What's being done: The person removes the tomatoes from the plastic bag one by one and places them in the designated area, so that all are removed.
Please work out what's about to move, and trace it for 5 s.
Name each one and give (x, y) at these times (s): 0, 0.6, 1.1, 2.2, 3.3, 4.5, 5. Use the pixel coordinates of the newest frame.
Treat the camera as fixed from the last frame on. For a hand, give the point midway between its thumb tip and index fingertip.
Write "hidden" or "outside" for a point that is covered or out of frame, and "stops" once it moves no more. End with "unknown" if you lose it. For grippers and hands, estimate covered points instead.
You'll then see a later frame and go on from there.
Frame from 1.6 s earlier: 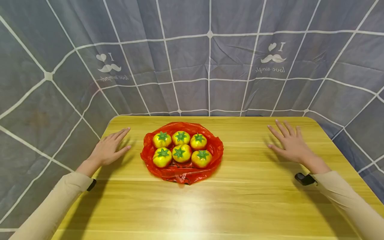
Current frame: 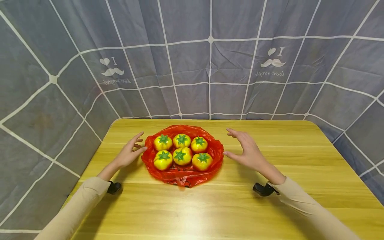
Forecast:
yellow-red tomato: (202, 161) (202, 161) (202, 161) (202, 161) (203, 161) (204, 157) (208, 155)
right hand: (224, 141) (209, 151) (204, 155) (203, 159) (201, 162) (203, 159) (206, 156)

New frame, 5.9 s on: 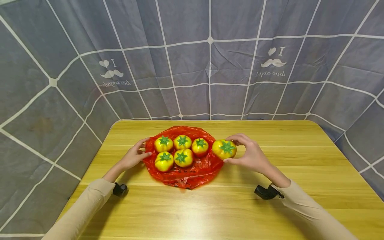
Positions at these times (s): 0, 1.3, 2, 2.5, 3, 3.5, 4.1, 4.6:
yellow-red tomato: (224, 149) (239, 143) stops
right hand: (224, 151) (239, 143) (239, 146) (240, 145) (239, 145) (240, 144) (241, 141) (238, 139)

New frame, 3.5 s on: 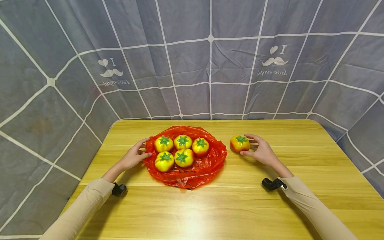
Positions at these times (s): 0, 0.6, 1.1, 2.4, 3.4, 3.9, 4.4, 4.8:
right hand: (241, 144) (242, 140) (239, 139) (213, 135) (201, 139) (199, 141) (199, 143) (198, 145)

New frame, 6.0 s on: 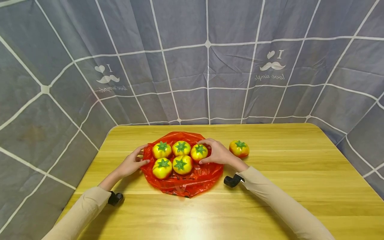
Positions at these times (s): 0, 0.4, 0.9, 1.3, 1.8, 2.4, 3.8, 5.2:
yellow-red tomato: (199, 153) (200, 153) (200, 152) (201, 151) (203, 149) (211, 144) (235, 140) (260, 147)
right hand: (196, 153) (196, 153) (197, 154) (198, 152) (200, 150) (209, 145) (234, 141) (259, 147)

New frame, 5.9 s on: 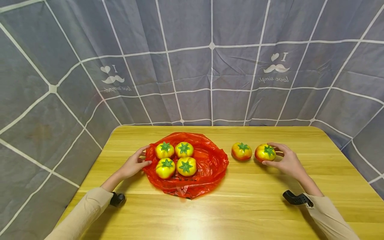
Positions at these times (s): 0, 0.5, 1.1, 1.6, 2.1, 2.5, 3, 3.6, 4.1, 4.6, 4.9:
right hand: (264, 153) (262, 154) (261, 153) (260, 153) (261, 152) (264, 149) (262, 144) (250, 141) (237, 142) (222, 147) (216, 150)

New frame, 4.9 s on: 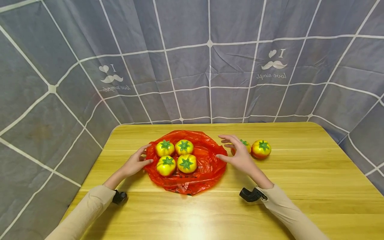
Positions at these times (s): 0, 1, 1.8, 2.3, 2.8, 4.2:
right hand: (215, 147) (198, 150) (188, 159) (187, 162) (187, 164) (185, 165)

